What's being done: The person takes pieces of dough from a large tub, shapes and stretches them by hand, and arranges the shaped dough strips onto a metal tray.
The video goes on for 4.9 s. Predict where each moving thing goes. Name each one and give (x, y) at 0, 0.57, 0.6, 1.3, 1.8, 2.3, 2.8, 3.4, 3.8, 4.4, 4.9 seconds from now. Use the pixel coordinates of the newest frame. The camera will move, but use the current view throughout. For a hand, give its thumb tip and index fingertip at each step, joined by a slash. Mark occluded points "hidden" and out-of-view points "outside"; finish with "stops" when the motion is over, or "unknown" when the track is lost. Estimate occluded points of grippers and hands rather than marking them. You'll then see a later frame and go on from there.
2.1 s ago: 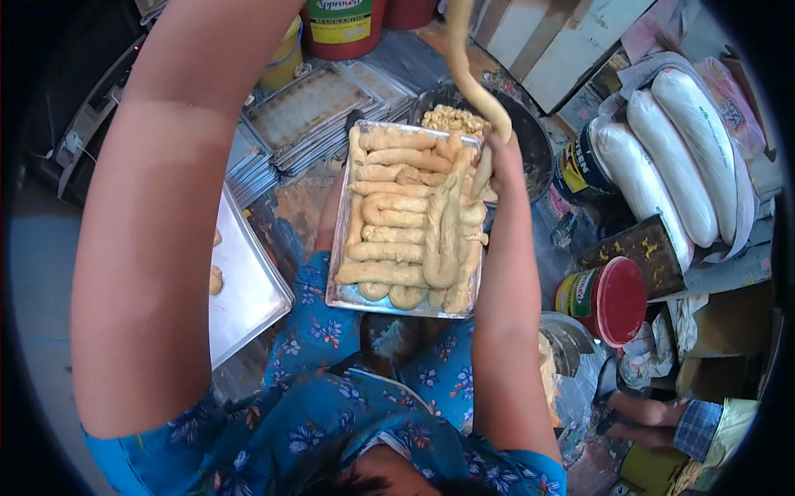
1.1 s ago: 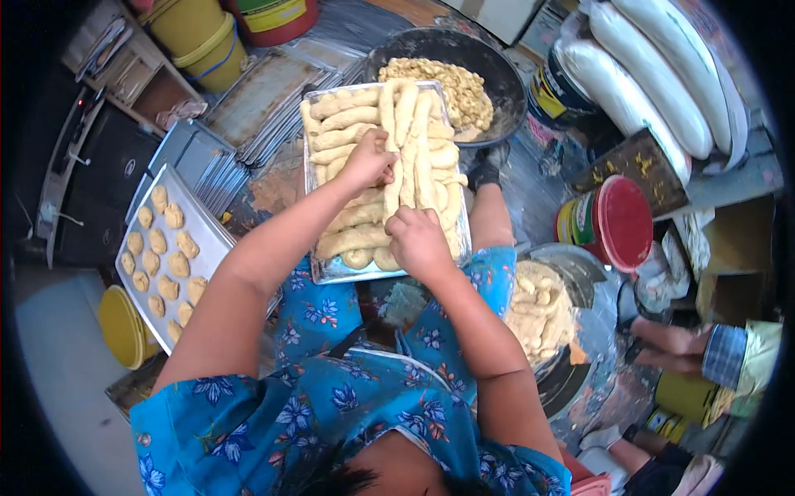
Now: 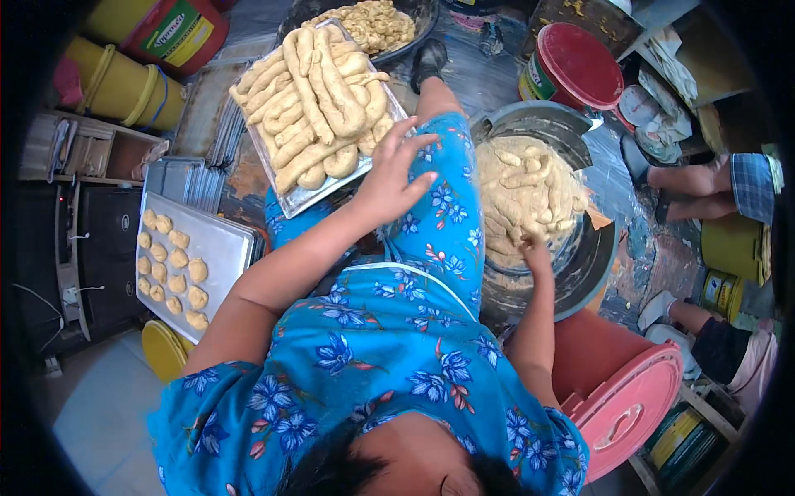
short thick dough strip: hidden hidden hidden (532, 172) (605, 168) (485, 189) (493, 171) (513, 125) (308, 73) (319, 125) (304, 123)
left hand: (430, 172)/(430, 134) (431, 165)/(431, 128) (441, 166)/(442, 130) (515, 156)/(515, 144) (518, 161)/(514, 148) (517, 164)/(511, 153) (522, 165)/(516, 156) (478, 97)/(494, 111) (285, 26)/(302, 20) (310, 88)/(307, 82) (303, 99)/(310, 99)
right hand: (517, 242)/(525, 236) (504, 258)/(507, 250) (503, 256)/(507, 249) (527, 190)/(529, 178) (623, 161)/(624, 164) (459, 194)/(474, 178) (469, 195)/(482, 180) (523, 109)/(520, 89) (313, 125)/(305, 103) (319, 164)/(315, 137) (319, 159)/(317, 134)

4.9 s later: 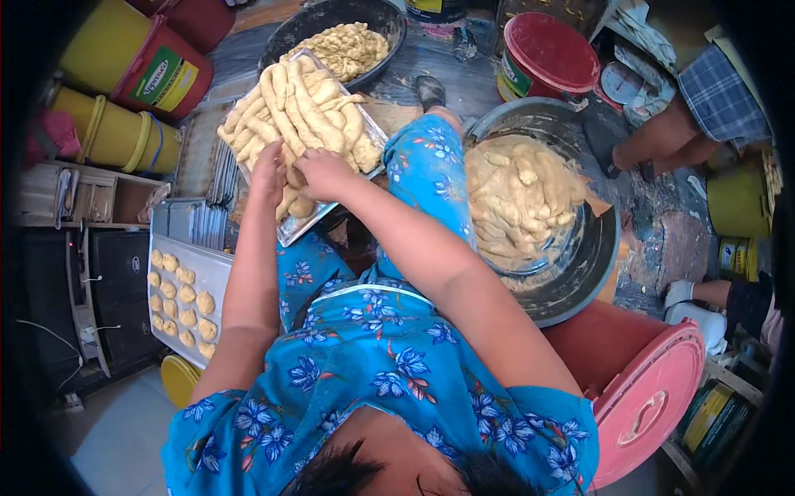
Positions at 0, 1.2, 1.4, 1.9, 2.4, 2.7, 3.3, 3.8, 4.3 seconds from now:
long thin dough strip: hidden (556, 186) (567, 171) (518, 154) (468, 141) (467, 183) (485, 178) (481, 185) (507, 191)
left hand: (278, 136)/(286, 135) (499, 160)/(490, 143) (496, 168)/(487, 150) (513, 164)/(517, 150) (482, 89)/(475, 97) (490, 103)/(483, 108) (502, 143)/(488, 122) (507, 139)/(492, 123) (452, 213)/(511, 173)
right hand: (303, 191)/(298, 167) (547, 190)/(549, 193) (573, 160)/(569, 159) (544, 160)/(548, 151) (487, 204)/(499, 189) (497, 226)/(491, 225) (502, 192)/(521, 179) (485, 223)/(504, 207) (504, 190)/(526, 183)

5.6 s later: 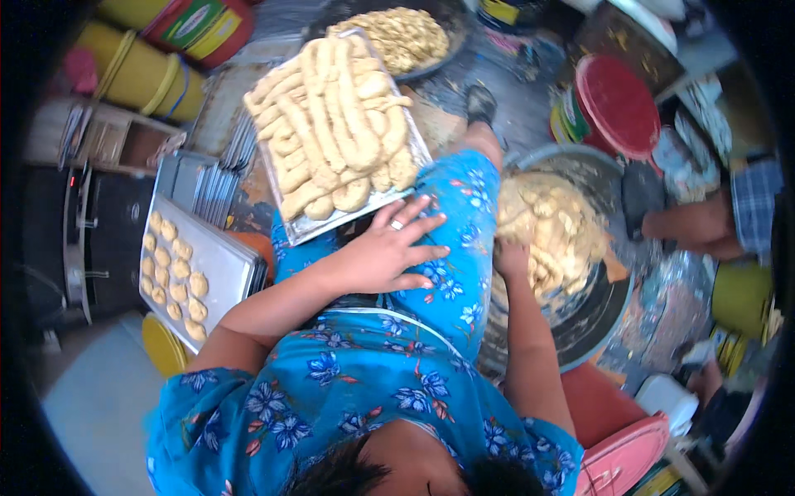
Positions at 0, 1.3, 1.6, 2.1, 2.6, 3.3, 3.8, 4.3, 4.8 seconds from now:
long thin dough strip: (528, 254) (285, 83) (221, 87) (279, 107) (280, 104) (276, 99) (281, 101) (294, 116) (300, 116)
left hand: (426, 283)/(443, 252) outside (190, 8)/(208, 22) (308, 140)/(308, 131) (299, 116)/(288, 99) (312, 115)/(314, 93) (322, 126)/(305, 110) (303, 73)/(287, 72) (313, 73)/(293, 63)
right hand: (495, 244)/(499, 236) (448, 160)/(451, 105) (312, 69)/(307, 44) (332, 105)/(327, 84) (334, 146)/(322, 130) (330, 186)/(329, 169) (328, 165)/(324, 151) (322, 156)/(318, 143) (322, 156)/(318, 141)

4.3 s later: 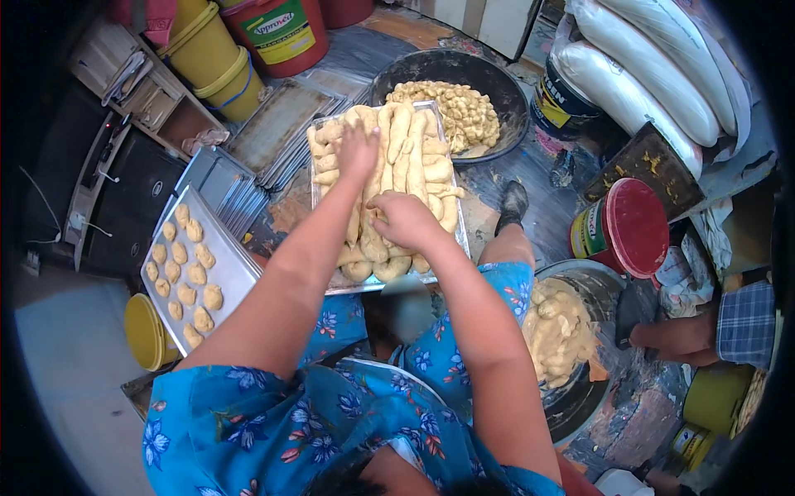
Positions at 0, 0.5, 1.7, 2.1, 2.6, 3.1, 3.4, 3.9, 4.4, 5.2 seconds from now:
long dough strip with lumpy end: hidden hidden (545, 312) (542, 353) (533, 384) (548, 322) (562, 337) (541, 341) (531, 350) (520, 331)
left hand: (375, 127)/(358, 119) (383, 131)/(367, 112) (536, 327)/(539, 314) (538, 324)/(540, 309) (518, 366)/(543, 354) (578, 316)/(575, 314) (580, 313)/(574, 314) (555, 320)/(545, 307) (555, 315)/(542, 302) (557, 324)/(544, 312)
right hand: (376, 219)/(374, 204) (375, 219)/(375, 203) (538, 312)/(555, 296) (538, 354)/(545, 346) (529, 392)/(528, 373) (522, 352)/(533, 346) (561, 380)/(564, 373) (546, 391)/(552, 378) (491, 311)/(512, 306) (514, 340)/(535, 339)

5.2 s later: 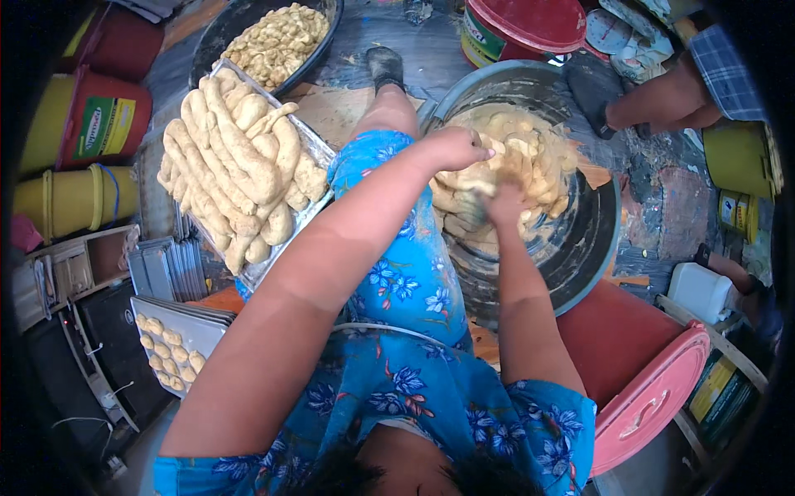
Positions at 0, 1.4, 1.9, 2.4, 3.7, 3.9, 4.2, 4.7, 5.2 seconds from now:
long dough strip with lumpy end: (475, 182) (489, 197) (498, 207) (443, 245) (201, 255) (218, 237) (212, 232) (210, 245) (216, 235)
left hand: (497, 154)/(477, 149) (503, 157)/(481, 156) (495, 167)/(498, 134) unknown
right hand: (483, 191)/(504, 177) (481, 201)/(508, 187) (511, 193)/(506, 193) (469, 154)/(481, 130) (271, 281)/(231, 238) (270, 153)/(252, 117) (290, 137)/(276, 122) (274, 124)/(271, 97) (496, 158)/(515, 152)

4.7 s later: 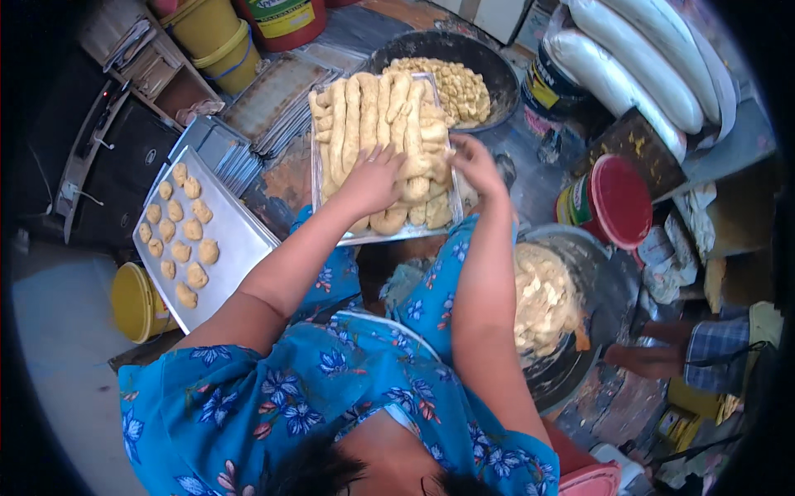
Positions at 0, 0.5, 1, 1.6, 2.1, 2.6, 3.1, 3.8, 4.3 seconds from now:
short dough strip: hidden hidden (503, 295) (508, 324) (515, 308) (499, 302) (517, 302) (398, 155) (392, 155)
left hand: (401, 181)/(404, 155) (555, 276)/(565, 255) (521, 286)/(517, 275) (519, 283)/(515, 274) (524, 264)/(524, 259) (528, 279)/(525, 269) (534, 284)/(551, 262) (370, 172)/(367, 153) (515, 204)/(524, 170)
right hand: (447, 155)/(452, 135) (531, 287)/(543, 291) (491, 294)/(514, 290) (509, 318)/(506, 312) (504, 311)/(522, 303) (517, 303)/(531, 312) (525, 292)/(533, 282) (432, 157)/(432, 146) (518, 288)/(532, 287)

